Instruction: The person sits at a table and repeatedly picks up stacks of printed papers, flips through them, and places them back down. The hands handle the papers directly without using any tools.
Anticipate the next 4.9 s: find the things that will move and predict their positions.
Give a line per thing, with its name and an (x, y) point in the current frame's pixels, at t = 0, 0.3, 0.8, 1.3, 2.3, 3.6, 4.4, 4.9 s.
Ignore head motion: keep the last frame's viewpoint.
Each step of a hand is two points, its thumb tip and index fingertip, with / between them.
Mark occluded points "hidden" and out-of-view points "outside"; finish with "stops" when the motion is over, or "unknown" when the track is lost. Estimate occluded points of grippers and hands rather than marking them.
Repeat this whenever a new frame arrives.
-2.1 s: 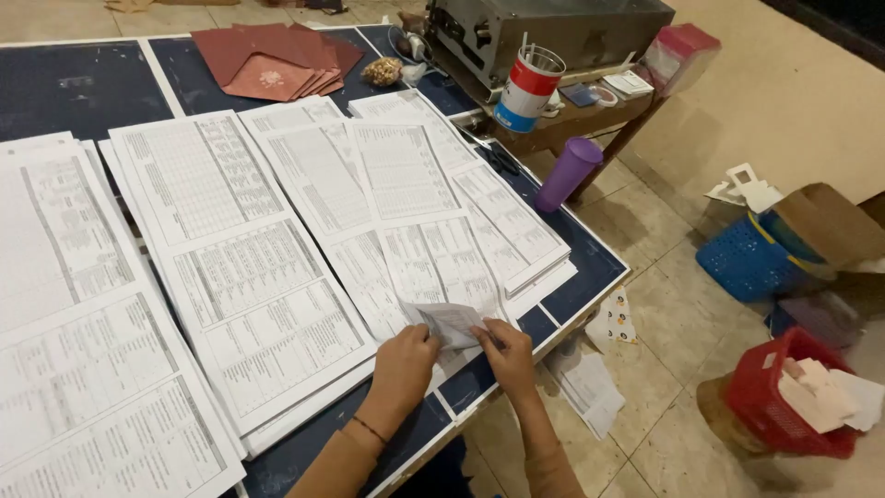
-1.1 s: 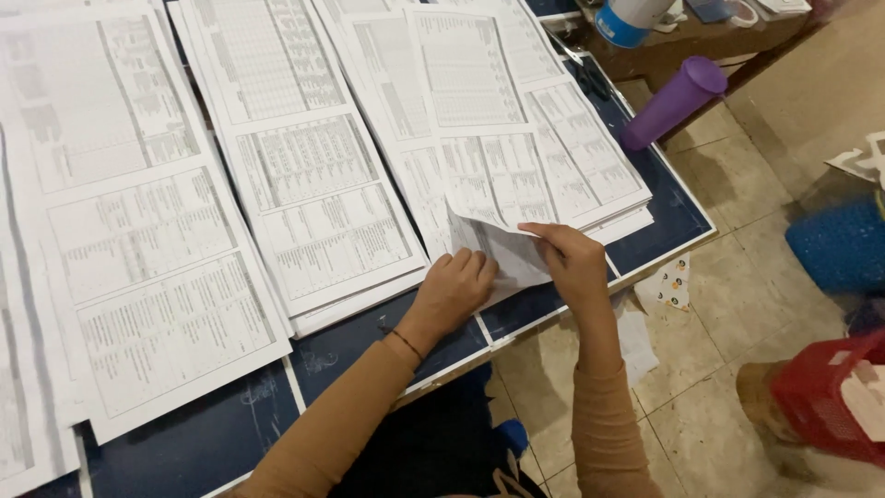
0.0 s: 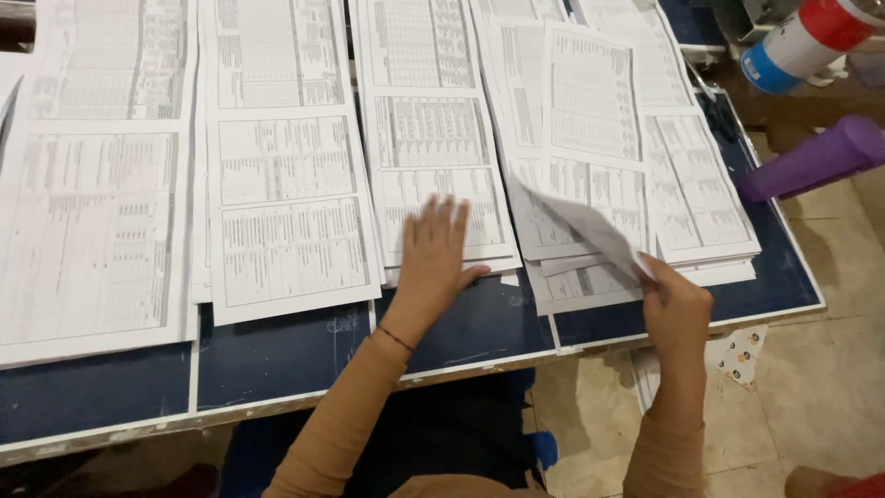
set of long printed sheets: (588, 163) (561, 149) (469, 157) (458, 159) (461, 148) (282, 181) (329, 154) (168, 167)
left hand: (487, 272)/(465, 205) (452, 286)/(468, 257) (443, 284)/(449, 295) (330, 336)/(302, 261) (272, 325)/(281, 291) (206, 314)/(209, 302) (4, 369)/(31, 340) (136, 415)/(135, 399)
right hand: (644, 273)/(638, 261) (624, 230)/(614, 217) (485, 303)/(465, 278) (525, 260)/(521, 248) (533, 228)/(544, 227) (353, 323)/(323, 308) (444, 225)/(463, 243) (211, 237)/(196, 211)

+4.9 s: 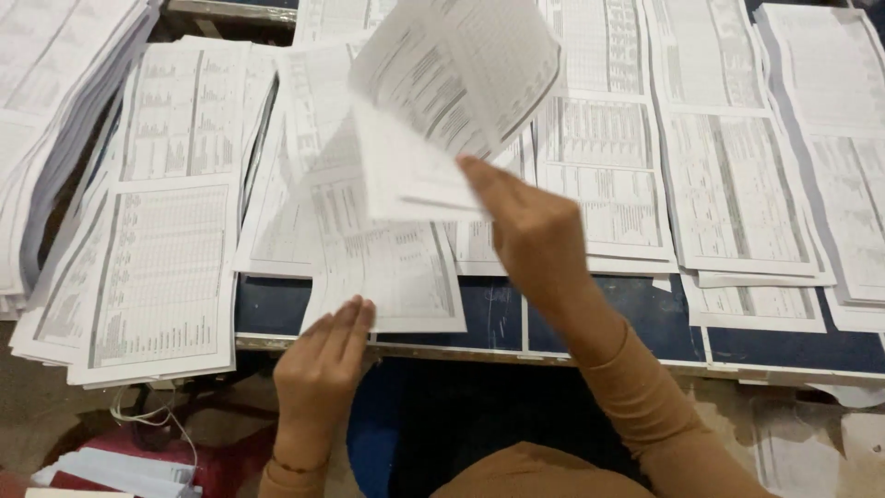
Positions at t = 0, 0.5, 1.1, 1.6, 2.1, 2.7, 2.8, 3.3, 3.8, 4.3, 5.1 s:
set of long printed sheets: (442, 125) (392, 211) (483, 276) (598, 288) (588, 274) (594, 318) (610, 319) (583, 315) (373, 192) (170, 161) hidden
left hand: (360, 319)/(371, 304) (413, 342)/(414, 343) (550, 446)/(566, 415) (411, 257)/(439, 238) (412, 224)/(407, 221) (390, 299)/(372, 342) (387, 295)/(376, 329) (390, 300)/(381, 292) (230, 269)/(226, 271) (100, 295)/(66, 296) (566, 238)/(561, 206)
right hand: (476, 179)/(465, 159) (430, 363)/(418, 316) (645, 337)/(627, 314) (830, 343)/(839, 305) (758, 310)/(769, 283) (810, 351)/(821, 345) (833, 336)/(874, 343) (810, 334)/(802, 308) (687, 262)/(670, 249) (665, 283)/(649, 272) outside

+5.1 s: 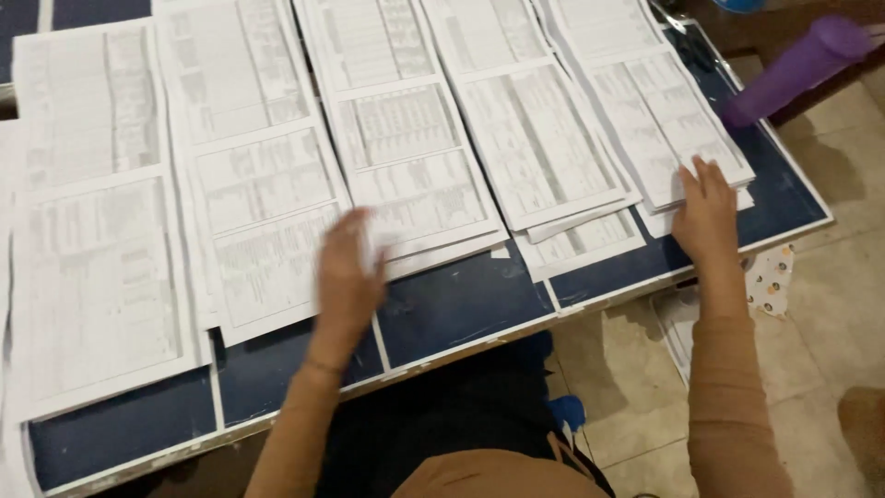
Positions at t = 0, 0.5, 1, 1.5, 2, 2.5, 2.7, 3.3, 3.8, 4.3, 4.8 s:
set of long printed sheets: (629, 62) (652, 92) (604, 86) (602, 97) (592, 102) (587, 116) (591, 115) (538, 101) (477, 141) (469, 142) (387, 123)
left hand: (386, 244)/(367, 215) (576, 233)/(572, 193) (556, 227)/(560, 227) (589, 253)/(564, 221) (569, 220)/(568, 225) (465, 226)/(460, 188) (443, 247)/(441, 197) (450, 240)/(461, 225) (444, 266)/(446, 270) (327, 332)/(306, 269) (277, 300)/(283, 291)
right hand: (693, 206)/(682, 167) (718, 199)/(718, 192) (620, 158)/(622, 161) (599, 192)/(611, 192) (593, 223)/(587, 217) (605, 229)/(592, 221) (609, 227)/(601, 219) (570, 160)/(557, 150) (484, 271)/(460, 248) (515, 223)/(525, 228) (368, 186)/(350, 172)

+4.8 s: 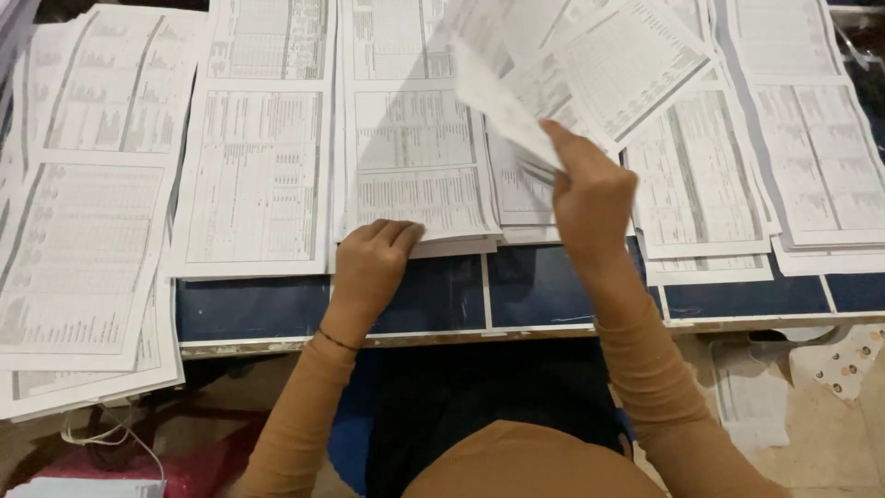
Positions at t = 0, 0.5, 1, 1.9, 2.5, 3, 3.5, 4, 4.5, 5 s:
set of long printed sheets: (574, 90) (467, 119) (482, 117) (501, 124) (506, 127) (499, 77) (351, 172) (338, 207) (503, 308) (521, 289)
left hand: (410, 237)/(418, 229) (414, 250)/(421, 249) (313, 304)/(280, 229) (236, 262)/(241, 243) (260, 293)/(237, 225) (218, 282)/(220, 267) (325, 350)/(332, 343) (473, 415)/(471, 398) (327, 323)/(322, 332) (320, 283)/(333, 279)
right hand: (556, 146)/(543, 128) (456, 259)/(433, 232) (511, 220)/(509, 217) (553, 211)/(572, 200) (561, 215)/(578, 209) (578, 130)/(605, 157) (387, 296)/(347, 281) (462, 302)/(430, 282) (732, 321)/(732, 275) (701, 266)/(722, 251)

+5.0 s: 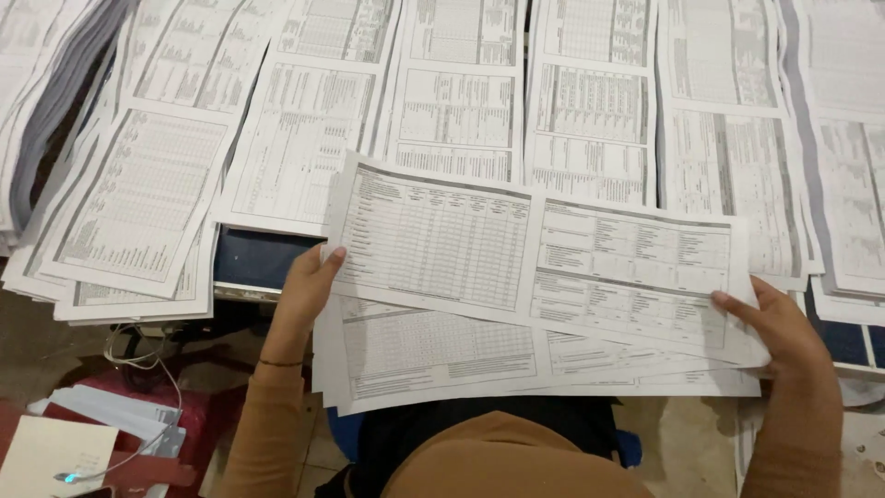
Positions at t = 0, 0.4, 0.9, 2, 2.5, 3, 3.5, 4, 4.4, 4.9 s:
set of long printed sheets: (532, 284) (554, 185) (562, 219) (535, 286) (558, 221) (538, 316) (464, 210) (161, 96) (140, 109) (230, 113)
left hand: (343, 246)/(356, 246) (293, 236)/(289, 219) (350, 256)/(342, 283) (373, 252)/(359, 231) (339, 269)/(313, 242) (358, 270)/(349, 251) (288, 242)/(290, 229) (115, 258)/(99, 267) (119, 266)/(106, 273) unknown
right hand: (723, 290)/(750, 280) (813, 296)/(867, 261) (783, 299)/(816, 295) (717, 304)/(714, 287) (807, 324)/(835, 291) (735, 328)/(746, 326) (682, 209)/(678, 200) (611, 235)/(605, 219) (611, 237)/(607, 220) (748, 261)/(757, 268)

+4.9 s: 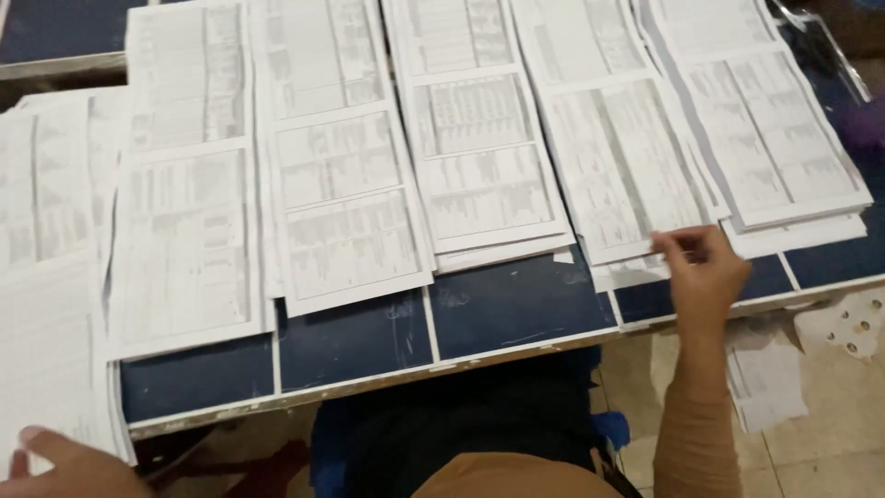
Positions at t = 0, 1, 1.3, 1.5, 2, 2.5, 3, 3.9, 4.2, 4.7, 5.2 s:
set of long printed sheets: (740, 62) (745, 83) (746, 83) (732, 85) (672, 92) (651, 108) (649, 131) (524, 165) (523, 159) (498, 129) (352, 144)
right hand: (656, 235)/(665, 239) (798, 222)/(790, 203) (798, 221)/(788, 204) (810, 209)/(811, 213) (693, 207)/(706, 218) (675, 253)/(660, 243) (704, 242)/(713, 236) (543, 321)/(531, 270) (583, 277)/(574, 267) (552, 167)/(561, 162) (397, 226)/(373, 210)

